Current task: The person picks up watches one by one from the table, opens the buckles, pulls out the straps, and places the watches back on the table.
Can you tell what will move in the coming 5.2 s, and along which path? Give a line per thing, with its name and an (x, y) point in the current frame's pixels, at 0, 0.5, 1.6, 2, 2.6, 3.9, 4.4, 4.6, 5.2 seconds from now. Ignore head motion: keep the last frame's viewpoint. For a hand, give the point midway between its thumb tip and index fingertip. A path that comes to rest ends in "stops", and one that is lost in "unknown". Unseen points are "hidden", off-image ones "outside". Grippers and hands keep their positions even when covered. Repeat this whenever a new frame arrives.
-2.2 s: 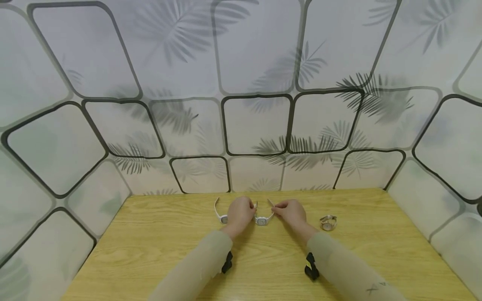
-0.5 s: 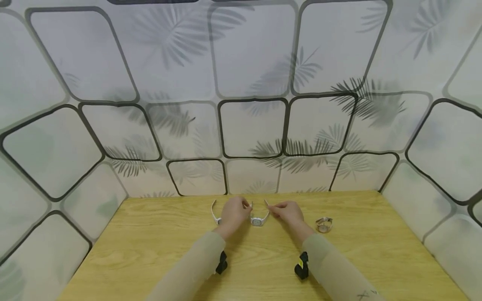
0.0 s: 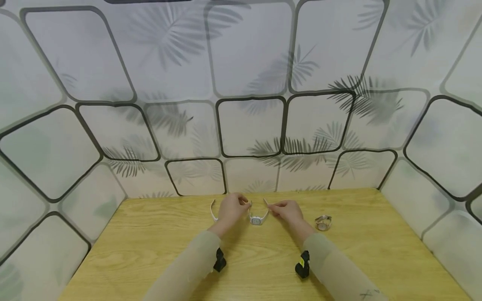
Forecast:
left hand: (249, 204) (250, 202) (267, 202) (277, 205) (291, 211) (308, 224) (310, 222) (310, 219) (315, 219)
right hand: (270, 207) (270, 206) (288, 195) (300, 194) (317, 196) unknown

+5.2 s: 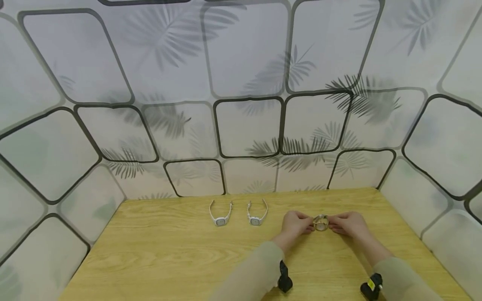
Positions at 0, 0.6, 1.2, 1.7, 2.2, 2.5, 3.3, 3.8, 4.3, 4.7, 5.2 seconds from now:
round metal watch with white strap: (321, 222) (320, 222) (318, 219) (313, 219) (306, 220) (302, 221) (285, 224) (273, 224) (267, 228) (262, 229) (258, 231)
left hand: (314, 219) (314, 219) (312, 216) (311, 219) (304, 220) (300, 222) (283, 226) (270, 225) (263, 228) (258, 227) (254, 231)
right hand: (329, 217) (328, 218) (324, 217) (317, 216) (309, 218) (306, 219) (289, 222) (278, 222) (273, 225) (268, 226) (265, 229)

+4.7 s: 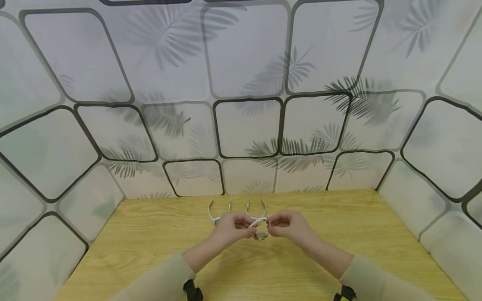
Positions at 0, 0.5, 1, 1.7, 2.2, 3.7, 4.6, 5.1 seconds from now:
round metal watch with white strap: (261, 229) (256, 231) (256, 234) stops
right hand: (266, 226) (263, 229) (261, 230) (258, 228) stops

